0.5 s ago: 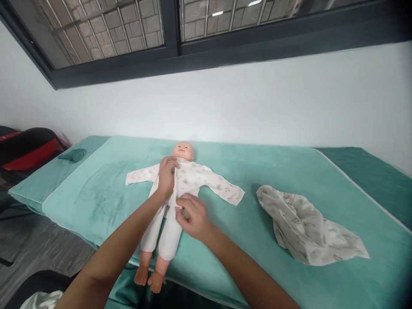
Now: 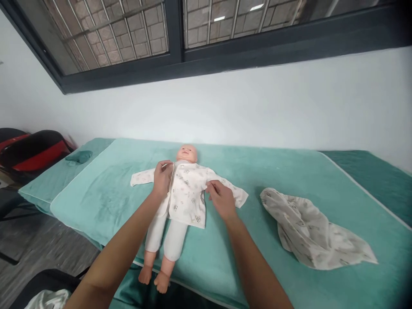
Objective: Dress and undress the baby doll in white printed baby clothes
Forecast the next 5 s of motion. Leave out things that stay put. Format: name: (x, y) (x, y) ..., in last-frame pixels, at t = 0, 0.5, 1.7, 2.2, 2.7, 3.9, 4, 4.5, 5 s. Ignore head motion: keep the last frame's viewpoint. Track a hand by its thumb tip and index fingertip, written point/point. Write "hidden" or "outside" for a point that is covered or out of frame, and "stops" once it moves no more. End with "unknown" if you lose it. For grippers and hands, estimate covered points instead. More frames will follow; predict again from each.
baby doll: (176, 199) (176, 199) (176, 199) (176, 199) (176, 199) (179, 180) stops
white printed baby shirt: (185, 191) (179, 190) (179, 188) (177, 187) (183, 187) (179, 169) stops
white printed baby pants: (313, 232) (313, 232) (313, 232) (313, 232) (313, 232) (313, 232) (313, 232) (313, 232) (302, 231)
left hand: (172, 166)/(171, 164) (159, 187)/(162, 186) (132, 176)/(136, 168) (131, 177)/(135, 175) (136, 180)/(140, 180) (165, 164)/(169, 163) (166, 164)/(169, 163) (162, 173)/(168, 173) (158, 190)/(163, 186)
right hand: (208, 183)/(206, 188) (217, 193)/(215, 192) (243, 198)/(243, 189) (194, 227)/(192, 218) (204, 225)/(206, 220) (196, 169)/(199, 165) (196, 167)/(198, 164) (215, 202)/(217, 194) (237, 200)/(242, 194)

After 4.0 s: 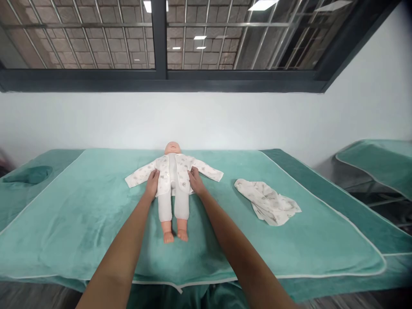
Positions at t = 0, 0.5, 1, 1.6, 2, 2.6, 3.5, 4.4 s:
white printed baby pants: (268, 202) (268, 202) (271, 206) (174, 238) (125, 306) outside (146, 265) (154, 255)
left hand: (158, 171)/(159, 170) (157, 180)/(161, 180) (158, 197)/(160, 193) (168, 196)/(164, 174) (129, 193)/(108, 202) (125, 201)/(137, 185) (161, 251)/(159, 235) (157, 213)/(162, 196)
right hand: (188, 170)/(188, 167) (211, 198)/(210, 191) (226, 192)/(228, 187) (170, 188)/(166, 163) (158, 194)/(177, 177) unknown

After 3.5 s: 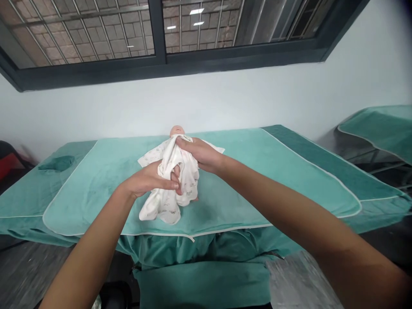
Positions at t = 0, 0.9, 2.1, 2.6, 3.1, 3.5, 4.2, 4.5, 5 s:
white printed baby pants: (172, 182) (174, 187) (188, 205) (187, 186) (187, 175) (182, 174) (181, 176) (184, 176) (184, 174)
left hand: (179, 182)/(176, 178) (173, 167)/(174, 160) (194, 193)/(193, 190) (183, 165)/(187, 165) (184, 161)/(183, 161) (176, 159)/(177, 164) (173, 160)/(172, 165) (183, 169)/(182, 170) (179, 165)/(178, 169)
right hand: (175, 137)/(174, 153) (178, 168)/(171, 167) (201, 187)/(199, 189) (201, 168)/(199, 171) (198, 160)/(199, 161) (176, 165)/(183, 166) (180, 174)/(178, 172) (181, 161)/(186, 161) (181, 165)/(179, 165)

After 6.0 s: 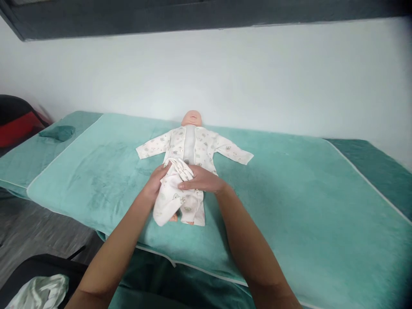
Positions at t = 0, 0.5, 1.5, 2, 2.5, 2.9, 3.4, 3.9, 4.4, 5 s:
white printed baby pants: (178, 192) (181, 204) (179, 215) (173, 201) (177, 197) (179, 197) (183, 198) (183, 198) (182, 196) (180, 196)
left hand: (176, 163)/(179, 167) (169, 192)/(173, 189) (164, 224)/(164, 215) (161, 181)/(159, 177) (165, 169)/(166, 164) (158, 162)/(157, 158) (179, 156)/(178, 156) (143, 156)/(142, 155) (162, 169)/(165, 171) (165, 176)/(164, 175)
right hand: (178, 182)/(172, 172) (173, 186)/(175, 186) (180, 192)/(177, 194) (176, 202)/(177, 196) (183, 175)/(180, 175) (180, 180)/(178, 174) (196, 161)/(199, 166) (245, 160)/(249, 164) (201, 187)/(207, 185) (201, 185)/(207, 182)

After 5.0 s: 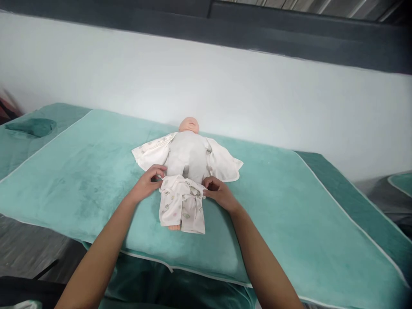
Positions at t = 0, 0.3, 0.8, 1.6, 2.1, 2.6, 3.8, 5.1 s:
white printed baby pants: (182, 202) (183, 199) (191, 186) (189, 188) (190, 187) (183, 186) (185, 186) (185, 181)
left hand: (166, 181)/(164, 180) (167, 172)/(163, 174) (166, 152)/(163, 153) (172, 159)/(169, 162) (172, 159)/(169, 160) unknown
right hand: (202, 190)/(207, 188) (204, 182)/(208, 179) (215, 172)/(219, 171) (206, 174)/(210, 175) (207, 163)/(207, 156) (202, 165)/(204, 160) unknown

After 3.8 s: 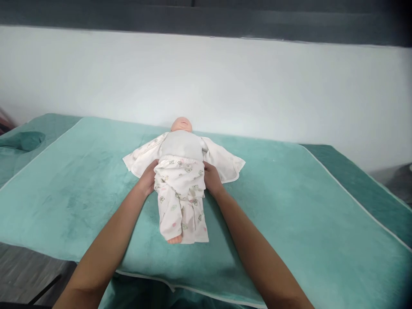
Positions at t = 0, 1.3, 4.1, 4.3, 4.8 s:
left hand: (168, 167)/(166, 164) (168, 141)/(164, 143) unknown

